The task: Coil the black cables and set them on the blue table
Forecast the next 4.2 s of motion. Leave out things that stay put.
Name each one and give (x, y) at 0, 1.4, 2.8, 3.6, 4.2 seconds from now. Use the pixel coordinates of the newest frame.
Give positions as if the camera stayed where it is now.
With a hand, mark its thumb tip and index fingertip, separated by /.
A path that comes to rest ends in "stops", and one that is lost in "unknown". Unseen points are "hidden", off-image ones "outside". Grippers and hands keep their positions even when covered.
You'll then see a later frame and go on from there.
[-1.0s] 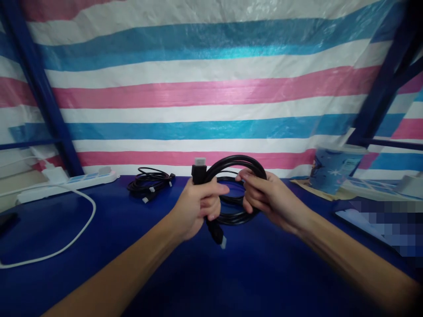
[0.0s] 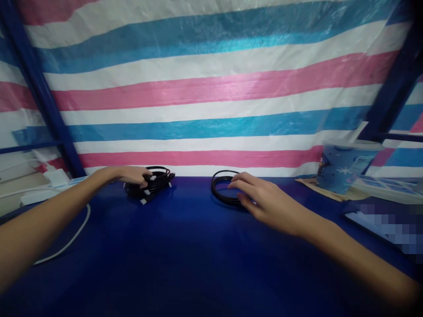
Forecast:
black HDMI cable: (226, 188) (202, 183) (207, 202) (201, 203) (197, 218)
left hand: (146, 187)/(150, 186) (207, 184)/(215, 198) (208, 199)/(206, 195) (213, 213)/(220, 189) (229, 224)/(230, 206)
right hand: (242, 196)/(227, 191) (206, 209)/(208, 192) (205, 252)/(187, 233) (203, 212)/(209, 230) (213, 238)/(198, 237)

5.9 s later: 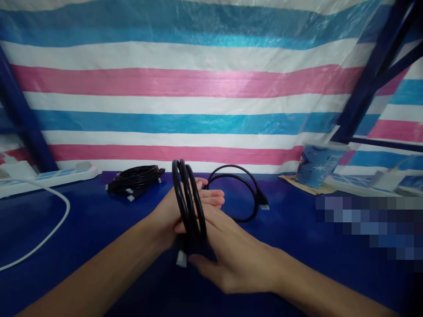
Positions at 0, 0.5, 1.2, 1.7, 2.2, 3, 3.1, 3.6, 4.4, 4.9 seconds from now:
black HDMI cable: (205, 198) (208, 216) (191, 177) (211, 198) (215, 198) (196, 203) (204, 193) (200, 198) (196, 203) (209, 192)
left hand: (207, 184)/(206, 183) (200, 197)/(213, 191) (177, 168)/(183, 167) (197, 164)/(227, 193) (219, 184)/(202, 196) (204, 180)/(209, 197) (198, 174)/(200, 189) (199, 170)/(186, 190) (194, 167)/(182, 184) (195, 164)/(181, 185)
right hand: (193, 259)/(179, 241) (189, 225)/(207, 236) (196, 203)/(201, 180) (224, 177)/(221, 180) (221, 187)/(216, 177) (197, 237)/(194, 239) (204, 209)/(214, 219) (209, 190)/(211, 187) (212, 182)/(210, 180) (226, 170)/(222, 174)

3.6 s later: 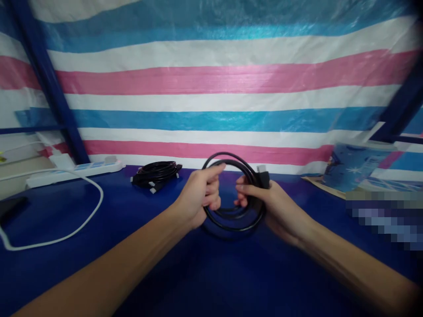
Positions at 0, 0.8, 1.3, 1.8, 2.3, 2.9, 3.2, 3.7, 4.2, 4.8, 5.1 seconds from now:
black HDMI cable: (233, 194) (229, 198) (238, 189) (250, 171) (277, 177) (250, 195) (244, 205) (244, 201) (165, 167) (165, 161) (159, 162)
left hand: (224, 167)/(213, 186) (219, 164)/(208, 180) (219, 161)/(207, 180) (232, 155)/(233, 163) (229, 129)/(225, 163) (236, 145)/(234, 172) (260, 214)/(248, 200) (249, 216)/(243, 211) (174, 169)/(166, 167) (175, 156)/(169, 158) (256, 196)/(255, 193)
right hand: (235, 187)/(235, 185) (238, 180)/(234, 178) (252, 168)/(246, 172) (252, 173)/(250, 173) (270, 153)/(261, 158) (237, 186)/(252, 195) (235, 202)/(235, 206) (241, 199)/(237, 199) (227, 201)/(224, 203) (226, 206)/(225, 211) (228, 210)/(221, 207)

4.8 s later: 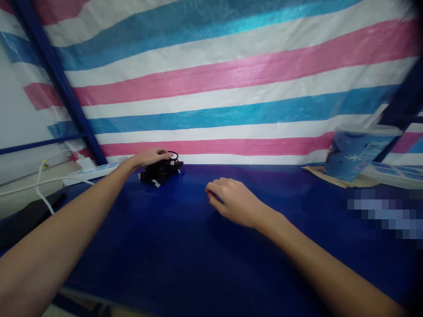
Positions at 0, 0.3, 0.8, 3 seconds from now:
left hand: (173, 154)/(170, 156) (237, 186)/(241, 183) (236, 199)/(241, 201) (238, 199)/(241, 201)
right hand: (210, 195)/(211, 199) (217, 199)/(213, 197) (213, 213)/(197, 202) (211, 210)/(193, 206)

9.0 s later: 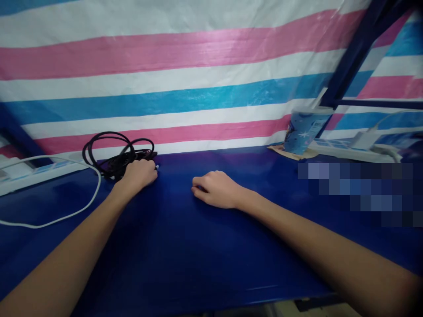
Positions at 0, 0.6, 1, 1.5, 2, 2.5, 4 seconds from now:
black HDMI cable: (119, 154) (154, 174) (189, 174) (192, 159) (160, 178) (191, 173) (168, 163)
left hand: (158, 171)/(153, 175) (183, 142)/(179, 141) (207, 149)/(203, 170) (176, 137)/(198, 140) (209, 173)/(215, 167) (183, 133)/(187, 141) (141, 135)/(133, 132)
right hand: (196, 189)/(199, 193) (206, 151)/(206, 155) (213, 153)/(211, 143) (177, 182)/(172, 166) (184, 202)/(190, 202) (190, 176)/(187, 168) (238, 144)/(243, 153)

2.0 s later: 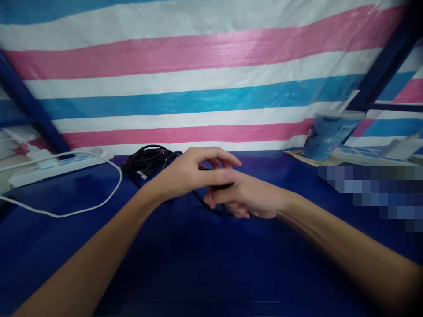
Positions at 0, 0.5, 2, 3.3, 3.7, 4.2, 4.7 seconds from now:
black HDMI cable: (178, 176) (208, 173) (184, 162) (199, 151) (198, 144) (213, 134) (232, 168)
left hand: (237, 173)/(240, 168) (210, 131)/(212, 140) (163, 133)/(157, 129) (161, 132)/(162, 128) (179, 139)/(190, 134) (183, 128)/(190, 134) (231, 168)/(231, 144)
right hand: (206, 201)/(210, 203) (215, 176)/(211, 167) (262, 146)/(267, 156) (176, 149)/(174, 147) (177, 176)/(166, 167) (195, 129)/(193, 151) (207, 159)/(218, 167)

